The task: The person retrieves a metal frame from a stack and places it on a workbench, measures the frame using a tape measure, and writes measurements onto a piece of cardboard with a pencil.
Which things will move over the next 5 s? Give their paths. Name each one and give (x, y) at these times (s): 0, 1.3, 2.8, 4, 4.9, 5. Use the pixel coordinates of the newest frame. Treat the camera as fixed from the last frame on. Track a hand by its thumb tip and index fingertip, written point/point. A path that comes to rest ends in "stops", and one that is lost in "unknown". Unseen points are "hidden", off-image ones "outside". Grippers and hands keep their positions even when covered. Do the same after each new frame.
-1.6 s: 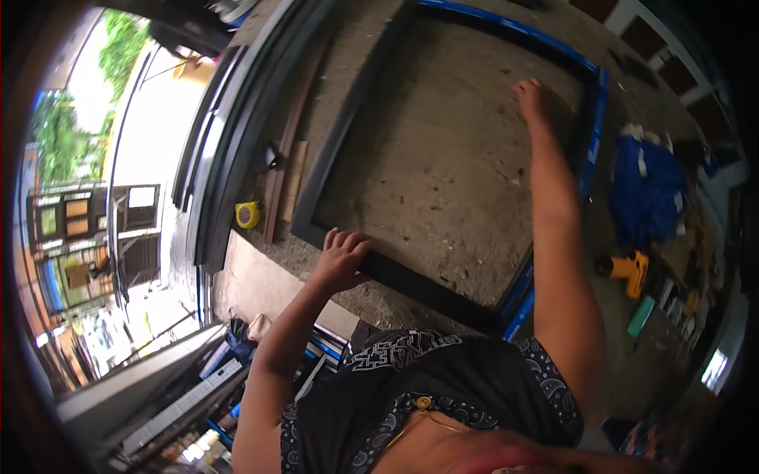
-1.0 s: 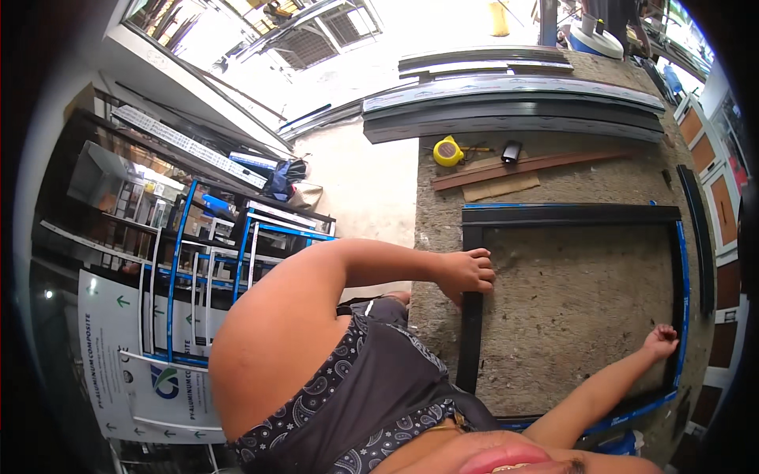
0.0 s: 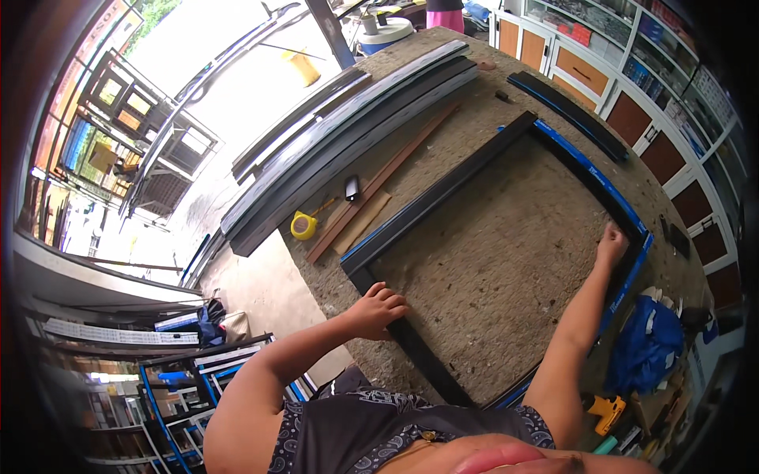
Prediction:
left hand: (389, 337)/(410, 311) (391, 331)/(411, 308) (386, 328)/(402, 298) (352, 240)/(348, 227) (421, 192)/(419, 186) (421, 192)/(419, 186)
right hand: (607, 227)/(608, 231) (607, 255)/(594, 255) (640, 443)/(636, 447) (508, 285)/(534, 295) (508, 294)/(534, 310) (508, 294)/(534, 310)

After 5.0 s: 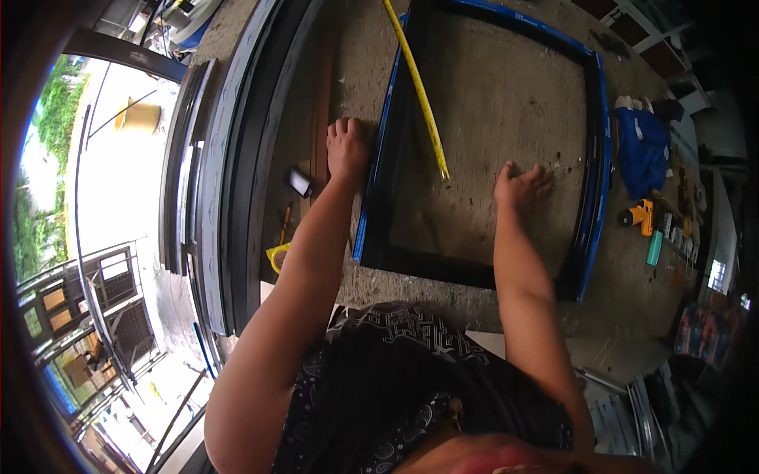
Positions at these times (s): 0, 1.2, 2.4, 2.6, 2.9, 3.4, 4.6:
yellow tape measure: (277, 257) (277, 257) (277, 257) (277, 257) (277, 257) (292, 248) (524, 337)
left hand: (365, 131)/(358, 126) (362, 132)/(357, 125) (476, 281)/(489, 263) (453, 295)/(466, 275) (422, 178)/(415, 152) (299, 252)/(284, 228) (463, 311)/(460, 308)

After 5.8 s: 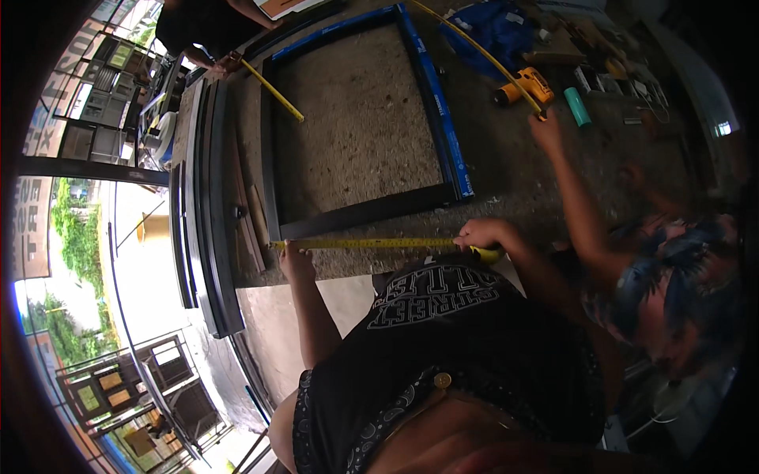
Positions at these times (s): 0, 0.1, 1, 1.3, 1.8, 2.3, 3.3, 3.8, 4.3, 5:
yellow tape measure: (486, 251) (486, 249) (478, 232) (452, 231) (433, 216) (435, 205) (491, 205) (506, 207) (502, 196) (501, 193)
left hand: (288, 239)/(291, 240) (287, 244)/(285, 245) (285, 248)/(289, 248) (287, 247)/(287, 246) (283, 239)/(284, 238) (281, 244)/(284, 245) (278, 243)/(280, 244) (271, 241)/(270, 241) stops
right hand: (455, 243)/(463, 250) (455, 242)/(463, 250) (463, 217)/(474, 222) (450, 214)/(464, 221) (441, 208)/(458, 218) (446, 213)/(462, 222) (471, 206)/(487, 213) (470, 201)/(481, 209) stops

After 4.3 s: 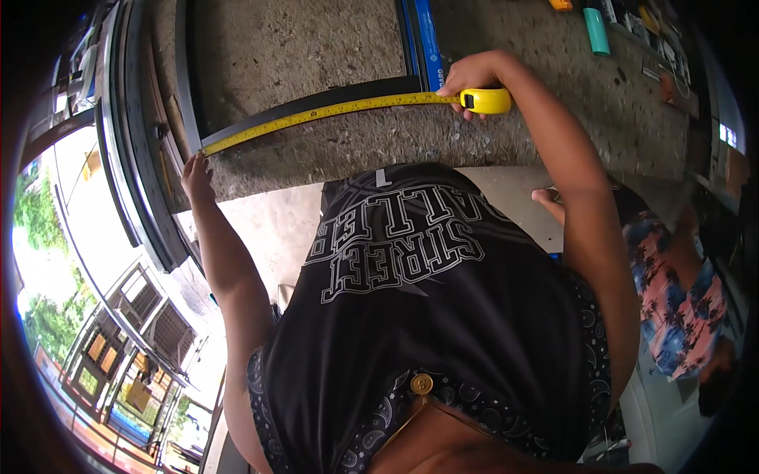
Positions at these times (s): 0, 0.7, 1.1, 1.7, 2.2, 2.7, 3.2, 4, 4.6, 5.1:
yellow tape measure: (485, 101) (485, 97) (486, 98) (487, 100) (491, 120) (453, 171) (411, 148) hidden hidden (428, 136)
yellow pencil: (166, 173) (166, 173) (166, 173) (166, 173) (166, 173) (166, 173) (166, 173) (184, 166) (170, 177) (161, 185)
piece of brown cardboard: (174, 141) (174, 141) (174, 141) (174, 141) (174, 141) (174, 141) (174, 141) (198, 120) (180, 75) (298, 29)
left hand: (198, 155)/(197, 154) (199, 153)/(199, 152) (200, 151)/(200, 151) (201, 150)/(200, 150) (204, 152)/(205, 152) (315, 152)/(313, 147) (199, 173)/(190, 182) (198, 175)/(192, 180) (189, 188)/(184, 194) (172, 157)/(183, 158)
right hand: (438, 95)/(456, 108) (439, 93)/(459, 106) (439, 93)/(461, 107) (441, 92)/(461, 106) (449, 101)/(462, 110) (420, 153)/(424, 130) (384, 142)/(380, 110) (195, 90)/(191, 74) (208, 25)/(216, 23) (307, 28)/outside

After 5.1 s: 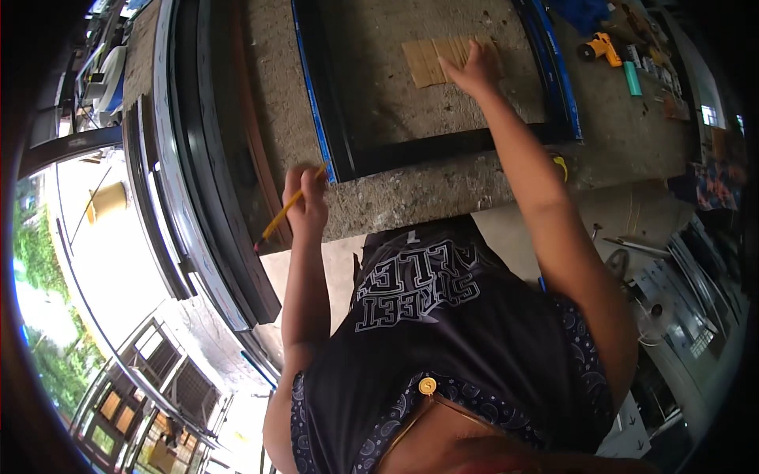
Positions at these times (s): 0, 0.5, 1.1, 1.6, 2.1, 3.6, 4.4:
yellow pencil: (288, 207) (366, 40) (366, 57) (359, 52) (359, 50) (365, 52) (358, 48)
left hand: (308, 170)/(318, 175) (403, 35)/(393, 42) (401, 50)/(391, 54) (399, 49)/(388, 52) (400, 49)/(390, 53) (401, 48)/(391, 52) (387, 37)/(381, 42)
right hand: (447, 61)/(470, 40) (433, 72)/(443, 32) stops

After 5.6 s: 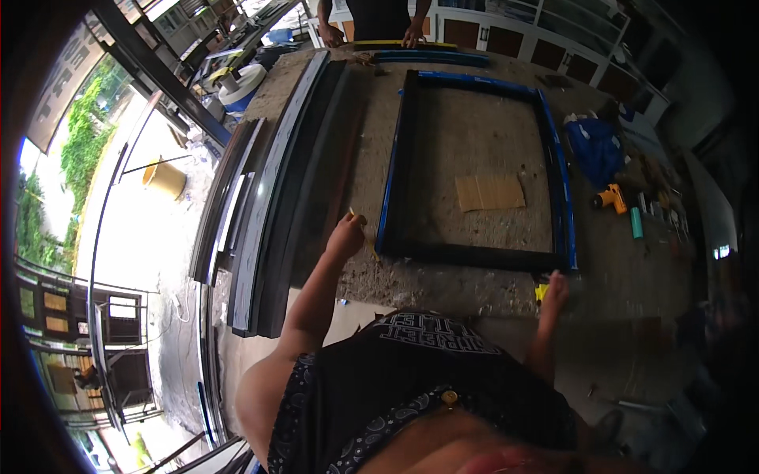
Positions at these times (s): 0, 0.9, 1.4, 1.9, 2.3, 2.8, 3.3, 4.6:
left hand: (360, 229)/(366, 221) (379, 213)/(378, 199) (380, 212)/(378, 199) (379, 212)/(377, 197) (379, 212)/(377, 196) (380, 211)/(377, 197) (379, 212)/(378, 197) (304, 271)/(313, 254)
right hand: (547, 271)/(548, 272) (559, 294)/(564, 298) stops

